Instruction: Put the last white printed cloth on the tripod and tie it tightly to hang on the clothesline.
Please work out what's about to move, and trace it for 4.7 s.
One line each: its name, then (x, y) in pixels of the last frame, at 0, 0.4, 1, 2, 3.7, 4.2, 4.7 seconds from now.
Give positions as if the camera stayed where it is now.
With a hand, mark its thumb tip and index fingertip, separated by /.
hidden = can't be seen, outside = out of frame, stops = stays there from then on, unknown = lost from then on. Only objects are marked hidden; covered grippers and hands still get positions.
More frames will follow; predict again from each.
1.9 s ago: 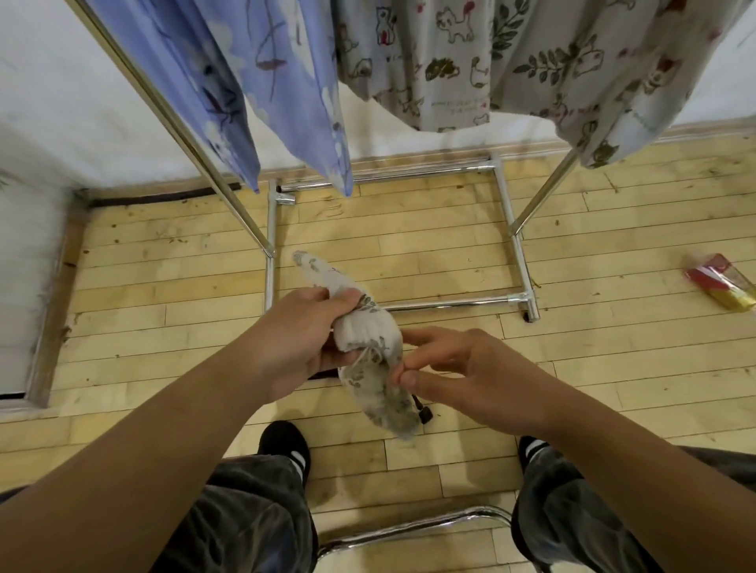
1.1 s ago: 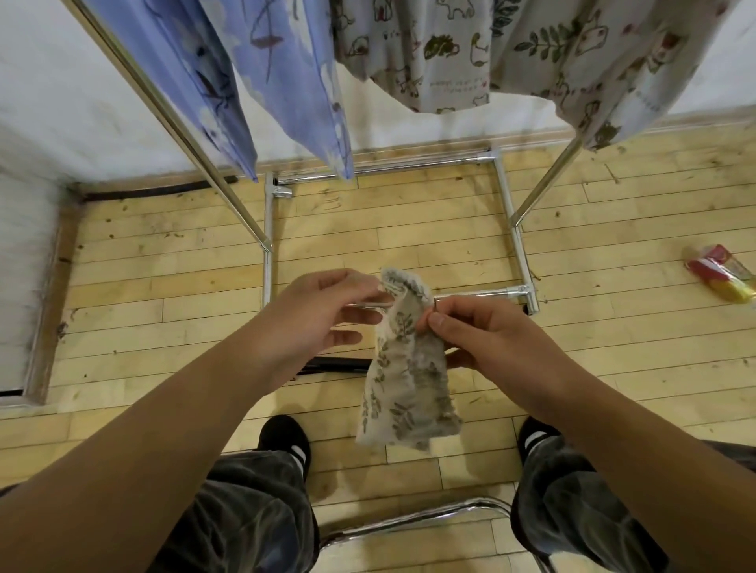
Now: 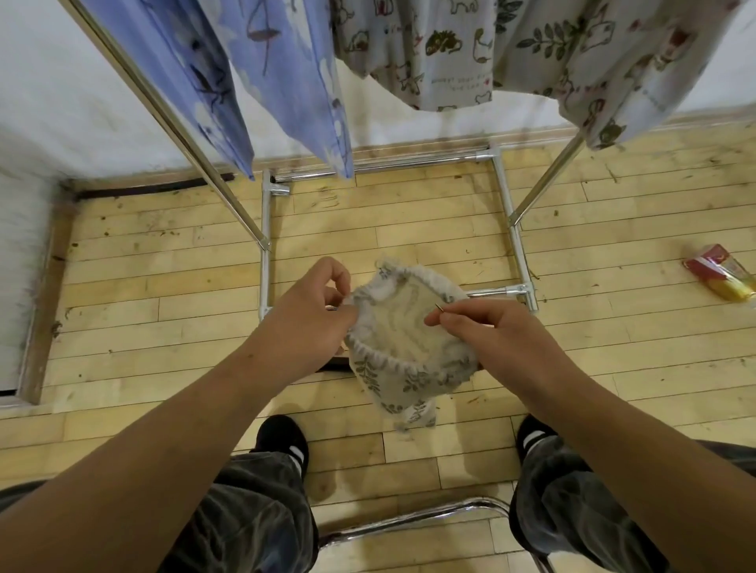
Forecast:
white leaf-print drawstring bag: (404, 343) (410, 340) (390, 334) (279, 342) hidden (239, 312) (263, 331)
black hand pump (tripod-like tube): (337, 365) (337, 365) (337, 365) (337, 365) hidden (337, 354) (381, 311)
left hand: (351, 304)/(350, 297) (366, 333)/(397, 291) (352, 338)/(380, 287) (254, 355)/(251, 281) unknown
right hand: (442, 314)/(424, 321) (446, 332)/(433, 307) (431, 343)/(414, 316) (378, 322)/(381, 316) unknown

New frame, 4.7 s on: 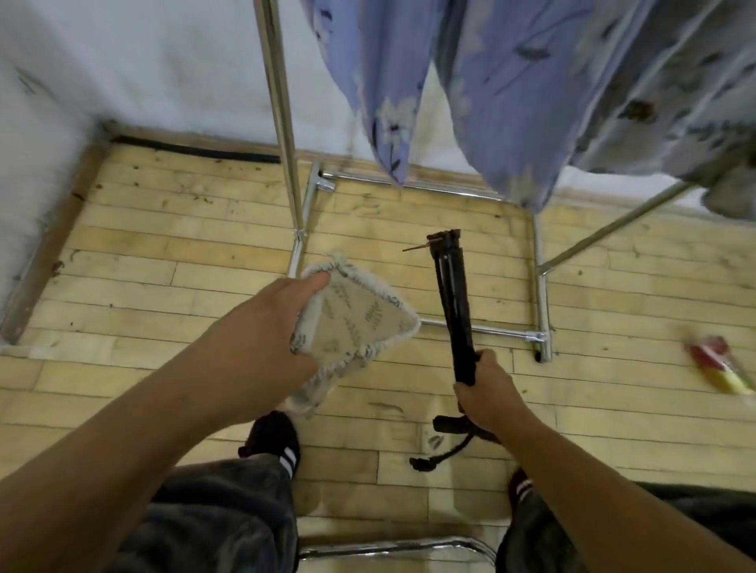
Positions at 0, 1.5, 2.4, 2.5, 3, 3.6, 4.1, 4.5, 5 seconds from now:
white leaf-print drawstring bag: (348, 325) (439, 558) (447, 476) (452, 471) (485, 468) (518, 453) (508, 461) (534, 491) (522, 501)
black hand pump (tripod-like tube): (458, 331) outside outside outside outside outside (718, 554) (631, 512) (614, 518)
left hand: (316, 352)/(332, 262) outside/(412, 448) (424, 502)/(441, 398) (434, 504)/(450, 399) (487, 529)/(519, 425) (529, 564)/(537, 440) (548, 554)/(549, 431) (517, 532)/(553, 433) (517, 525)/(543, 425)
right hand: (459, 383)/(467, 366) (668, 465)/(639, 428) (621, 512)/(658, 438) (614, 505)/(656, 439) (601, 455)/(634, 412) (595, 448)/(599, 423) (534, 490)/(550, 453) (516, 486)/(516, 463) (515, 489)/(539, 454)

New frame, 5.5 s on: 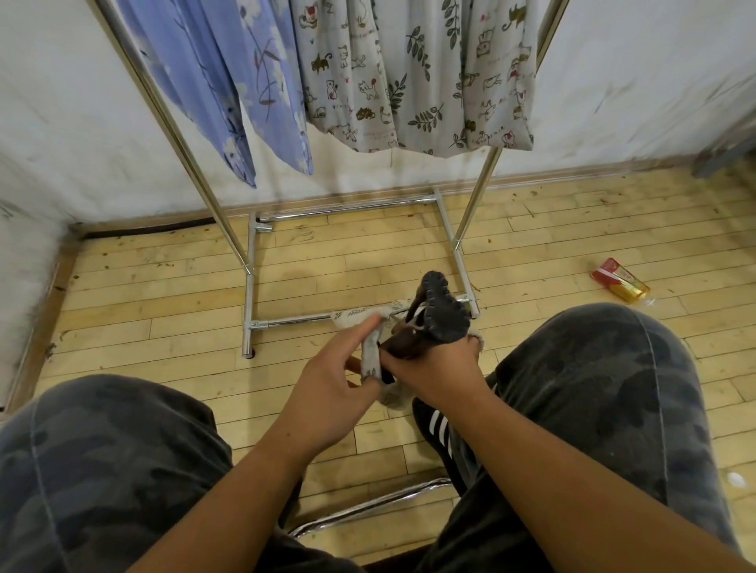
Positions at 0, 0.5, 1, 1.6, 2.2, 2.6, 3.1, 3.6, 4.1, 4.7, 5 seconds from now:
white leaf-print drawstring bag: (371, 343) (385, 359) (385, 382) (389, 389) (376, 381) (390, 385) (364, 360) (363, 361) (368, 360) (381, 326) (376, 381)
black hand pump (tripod-like tube): (428, 321) (416, 341) (400, 329) (402, 335) (405, 339) (400, 344) (390, 355) (391, 353) (393, 351) (382, 359) (366, 350)
left hand: (379, 376)/(382, 309) (392, 374)/(397, 325) (373, 358)/(378, 308) (370, 355)/(372, 305) (373, 359)/(375, 308) (365, 355)/(364, 313) (351, 346)/(352, 358) (336, 325)/(342, 324) (347, 324)/(354, 337) (394, 365)/(392, 333) (369, 351)/(371, 336)
right hand: (377, 337)/(394, 339) (395, 361)/(406, 355) (376, 353)/(392, 359) (380, 356)/(401, 356) (380, 361)/(390, 350) (384, 365)/(395, 368) (374, 376)/(370, 346) (375, 373)/(374, 344) (384, 371)/(380, 344) (374, 378)/(369, 346) (391, 365)/(368, 336)

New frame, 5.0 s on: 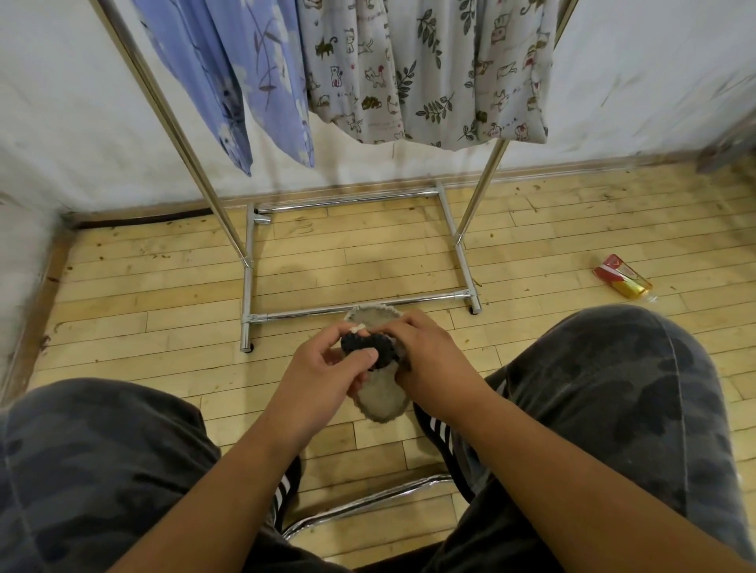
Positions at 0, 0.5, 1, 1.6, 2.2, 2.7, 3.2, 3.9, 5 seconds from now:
white leaf-print drawstring bag: (380, 380) (383, 358) (381, 355) (384, 359) (385, 370) (381, 370) (379, 391) (351, 346) (365, 375)
black hand pump (tripod-like tube): (370, 348) (351, 334) (351, 328) (358, 338) (360, 341) (364, 349) hidden hidden (388, 366)
left hand: (373, 350)/(375, 334) (354, 332)/(354, 319) (353, 325)/(351, 312) (361, 331)/(353, 318) (381, 347)/(366, 306) (396, 370)/(379, 327) (386, 355)/(369, 302) (415, 377)/(390, 306) (386, 361)/(364, 326)
right hand: (395, 364)/(371, 334) (408, 328)/(412, 309) (404, 322)/(405, 324) (394, 318)/(393, 333) (394, 329)/(380, 323) (384, 334)/(364, 336) (380, 338)/(364, 327) (385, 334)/(374, 340) (382, 334)/(370, 353)

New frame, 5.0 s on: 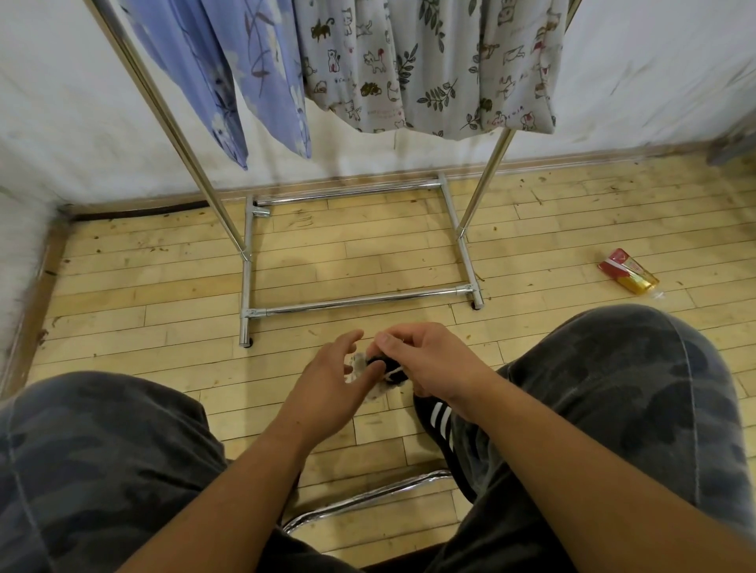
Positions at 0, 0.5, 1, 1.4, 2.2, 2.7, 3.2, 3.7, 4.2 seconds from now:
white leaf-print drawstring bag: (364, 376) (376, 382) (373, 394) (371, 403) (347, 326) (376, 405) (379, 407) (390, 325) (369, 390)
left hand: (385, 361)/(363, 324) (393, 363)/(388, 338) (392, 364)/(392, 339) (394, 358)/(399, 346) (376, 353)/(391, 359) (391, 353)/(393, 342) (390, 362)/(396, 361) (393, 358)/(395, 349) (382, 351)/(390, 348)
right hand: (381, 334)/(368, 354) (376, 331)/(371, 364) (369, 344)/(354, 349) (363, 342)/(356, 364) (353, 351)/(370, 386) (360, 339)/(360, 364) (369, 345)/(368, 374) (367, 347)/(371, 375) (363, 333)/(354, 357)

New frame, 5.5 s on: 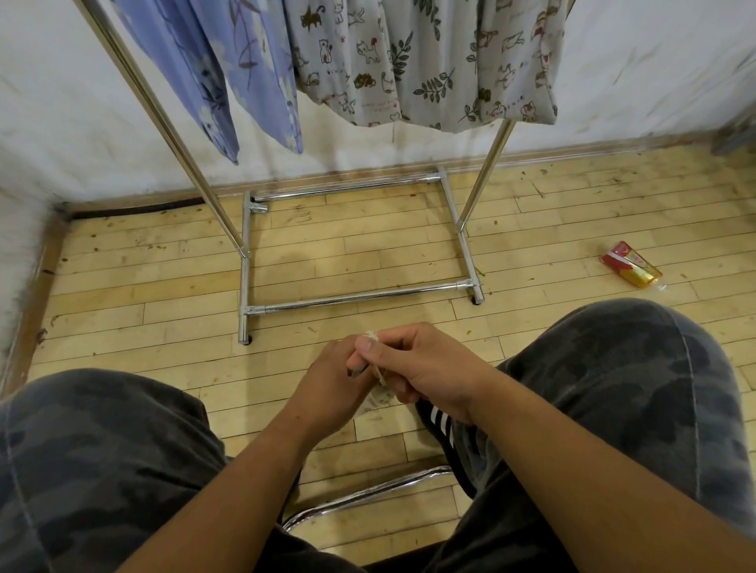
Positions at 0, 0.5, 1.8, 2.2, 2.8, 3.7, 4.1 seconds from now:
white leaf-print drawstring bag: (378, 396) (387, 383) (366, 380) (390, 343) (496, 141) outside outside
black hand pump (tripod-like tube): hidden hidden (387, 337) (425, 284) outside outside outside
left hand: (387, 356)/(393, 362) (394, 370)/(394, 378) (373, 321)/(391, 288) (418, 218)/(435, 230) outside unknown
right hand: (363, 341)/(352, 368) (362, 348)/(351, 373) (384, 279)/(367, 315) (429, 187)/(436, 242) outside unknown

